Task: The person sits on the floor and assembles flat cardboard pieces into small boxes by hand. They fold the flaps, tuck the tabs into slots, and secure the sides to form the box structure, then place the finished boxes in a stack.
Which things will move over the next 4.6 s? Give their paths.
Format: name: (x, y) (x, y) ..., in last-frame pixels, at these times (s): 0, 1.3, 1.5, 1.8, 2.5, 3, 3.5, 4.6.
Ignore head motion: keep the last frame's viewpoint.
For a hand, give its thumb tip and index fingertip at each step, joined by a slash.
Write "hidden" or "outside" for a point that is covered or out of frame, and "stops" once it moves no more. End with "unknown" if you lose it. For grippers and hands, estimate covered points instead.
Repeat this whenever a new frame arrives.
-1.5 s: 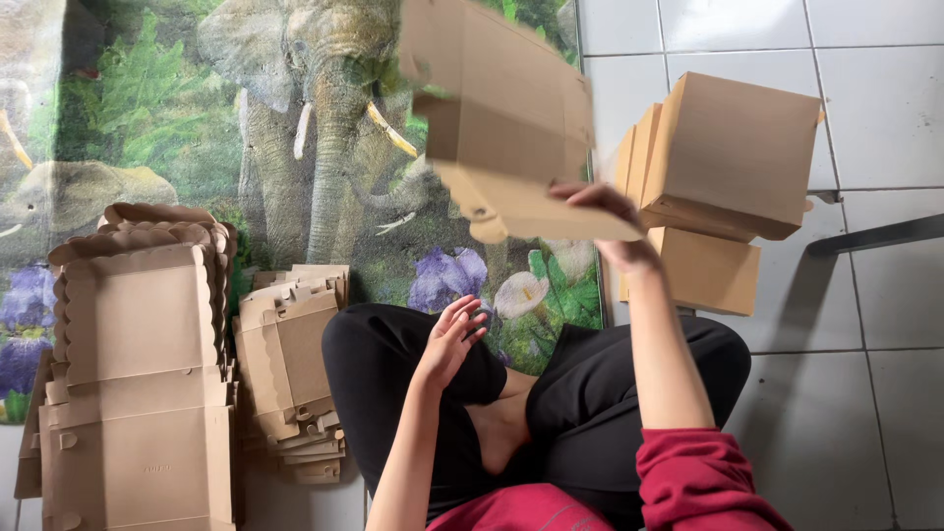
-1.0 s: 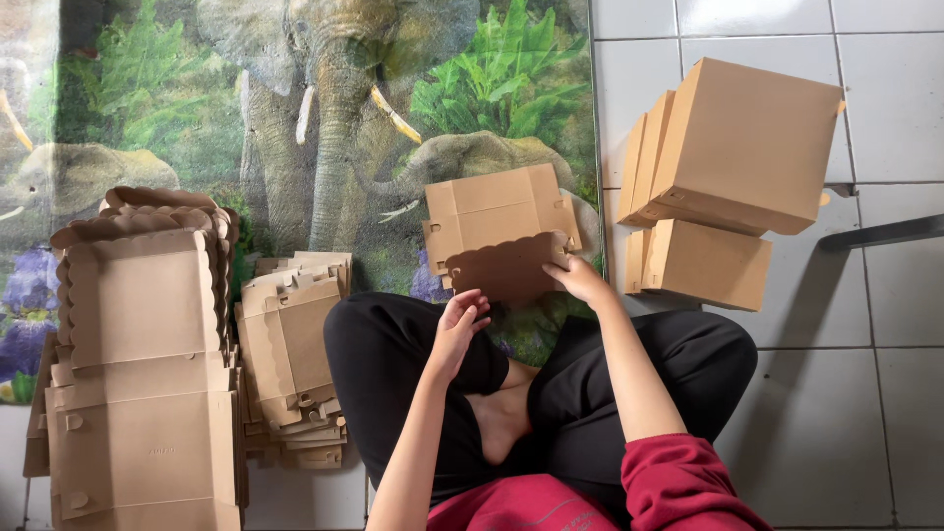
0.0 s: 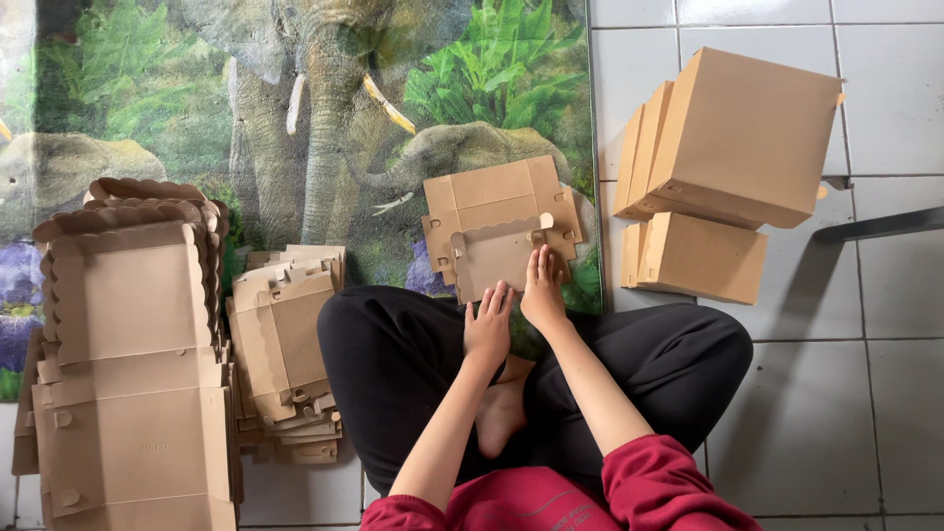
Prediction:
right hand: (534, 295)/(536, 252) (532, 288)/(530, 247) (531, 287)/(530, 244) (536, 280)/(530, 233) (535, 305)/(532, 260) (537, 299)/(533, 271) (547, 257)/(562, 234) (537, 258)/(538, 217)

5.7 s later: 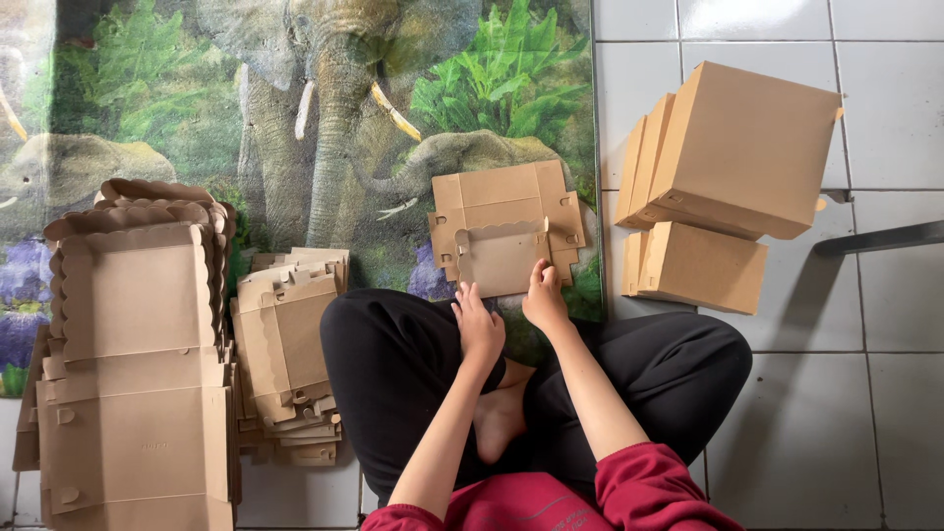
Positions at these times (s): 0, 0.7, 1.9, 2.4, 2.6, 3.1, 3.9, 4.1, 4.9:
left hand: (492, 316)/(475, 285) (492, 313)/(483, 285) (512, 334)/(506, 298) (509, 338)/(498, 305) (506, 335)/(497, 304) stops
right hand: (530, 301)/(542, 264) (527, 296)/(530, 261) (494, 265)/(479, 248) (492, 291)/(470, 251) (488, 288)/(468, 248) (485, 299)/(471, 262) (492, 303)/(480, 276) stops

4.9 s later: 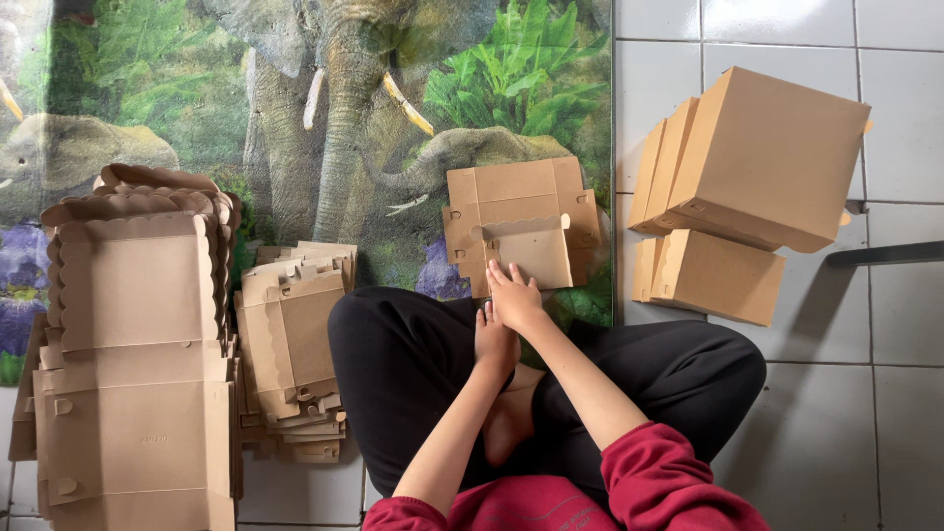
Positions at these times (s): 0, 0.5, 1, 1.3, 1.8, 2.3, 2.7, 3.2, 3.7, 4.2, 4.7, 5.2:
left hand: (516, 337)/(507, 307) (512, 336)/(505, 304) (510, 336)/(505, 300) (518, 335)/(525, 298) (504, 316)/(496, 286) (501, 308)/(499, 285) (487, 285)/(490, 250) (482, 282)/(474, 242) (487, 278)/(478, 247) (479, 280)/(482, 250) (500, 279)/(500, 242) (495, 278)/(501, 244)
right hand: (501, 303)/(489, 273) (494, 271)/(475, 235) (498, 256)/(487, 230) (501, 263)/(485, 224) (572, 243)/(564, 217) (553, 257)/(539, 218) (557, 264)/(540, 233) (560, 260)/(545, 231) (554, 276)/(544, 241) (553, 279)/(543, 241) (550, 279)/(542, 240) (524, 270)/(499, 238)

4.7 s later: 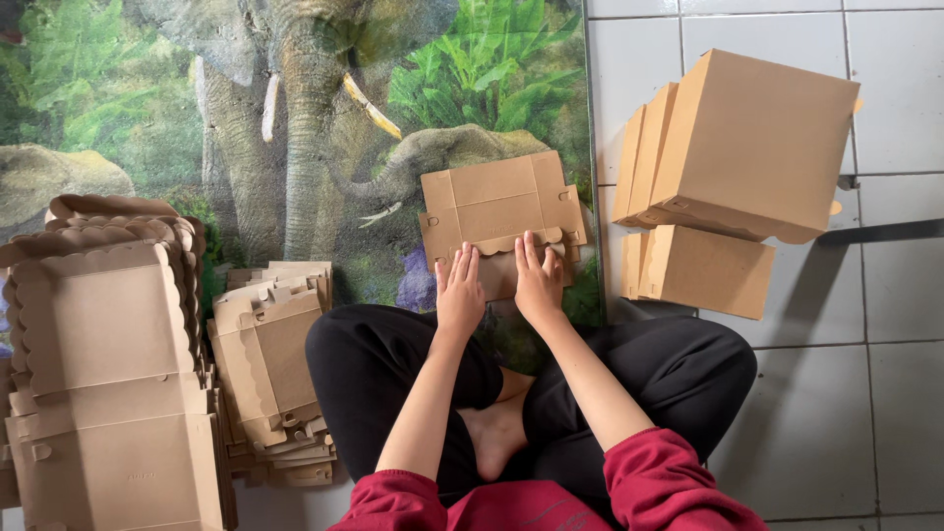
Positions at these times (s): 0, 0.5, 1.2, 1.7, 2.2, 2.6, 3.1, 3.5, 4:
small brown cardboard box blank: (500, 224) (500, 223) (500, 226) (500, 226) (499, 227) (500, 230) (500, 248) (503, 255) (497, 200)
left hand: (478, 287)/(475, 249) (472, 287)/(476, 251) (472, 288)/(475, 250) (471, 290)/(474, 251) (468, 291)/(473, 251) (475, 298)/(474, 254) (461, 285)/(459, 256) (396, 278)/(399, 262) (399, 275)/(407, 259)
right hand: (530, 283)/(519, 243) (502, 276)/(474, 244) (520, 278)/(502, 238) (525, 281)/(521, 231) (522, 282)/(501, 238) (550, 271)/(536, 237) (536, 292)/(565, 271) (555, 288)/(567, 278) (561, 152)/(589, 124)

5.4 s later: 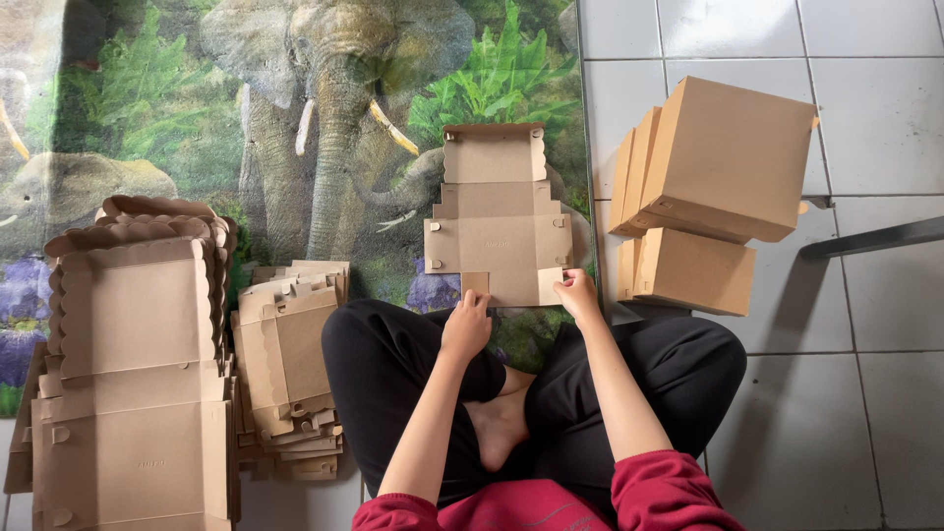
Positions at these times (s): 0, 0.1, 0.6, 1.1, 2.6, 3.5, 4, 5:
left hand: (491, 322)/(489, 299) (491, 323)/(490, 299) (501, 318)/(514, 294) (500, 318)/(513, 296) (497, 334)/(493, 312) (496, 335)/(503, 302) (493, 324)/(499, 289) (504, 308)/(511, 277)
right hand: (553, 286)/(563, 278) (549, 285)/(556, 276) (525, 327)/(522, 295) (533, 321)/(526, 281) (477, 299)/(462, 274) (578, 278)/(586, 258) (521, 268)/(529, 244) (540, 305)/(521, 264)

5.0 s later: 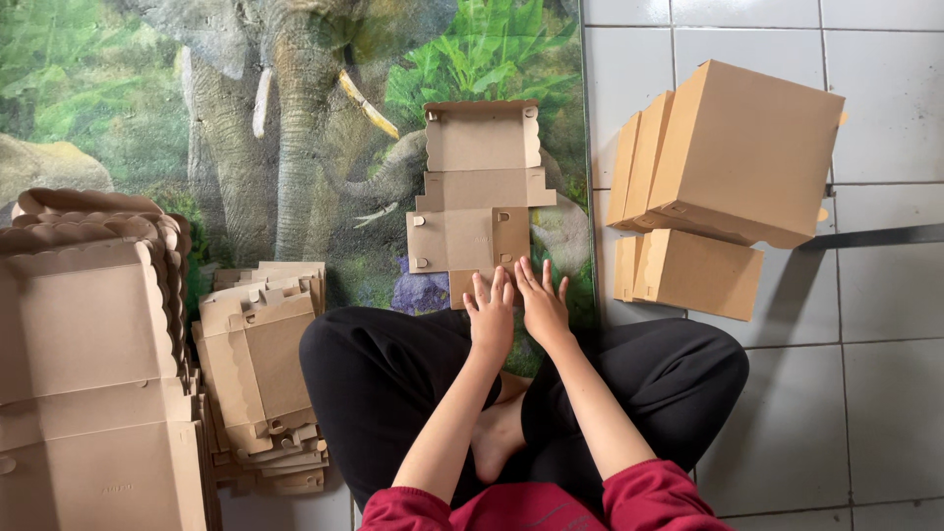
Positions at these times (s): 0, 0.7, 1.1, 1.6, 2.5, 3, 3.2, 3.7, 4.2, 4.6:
left hand: (499, 312)/(506, 279) (496, 322)/(506, 285) (487, 324)/(504, 279) (485, 323)/(509, 281) (436, 274)/(427, 254) (485, 304)/(473, 262) (483, 305)/(473, 264) (486, 313)/(472, 281) (485, 323)/(472, 295) (483, 324)/(470, 293)
right hand: (538, 310)/(517, 265) (534, 263)/(517, 223) (527, 259)/(514, 215) (523, 304)/(512, 268) (527, 317)/(515, 270) (526, 318)/(513, 269) (516, 308)/(508, 253) (474, 288)/(448, 254) (467, 269)/(443, 224) (460, 234)/(439, 192)

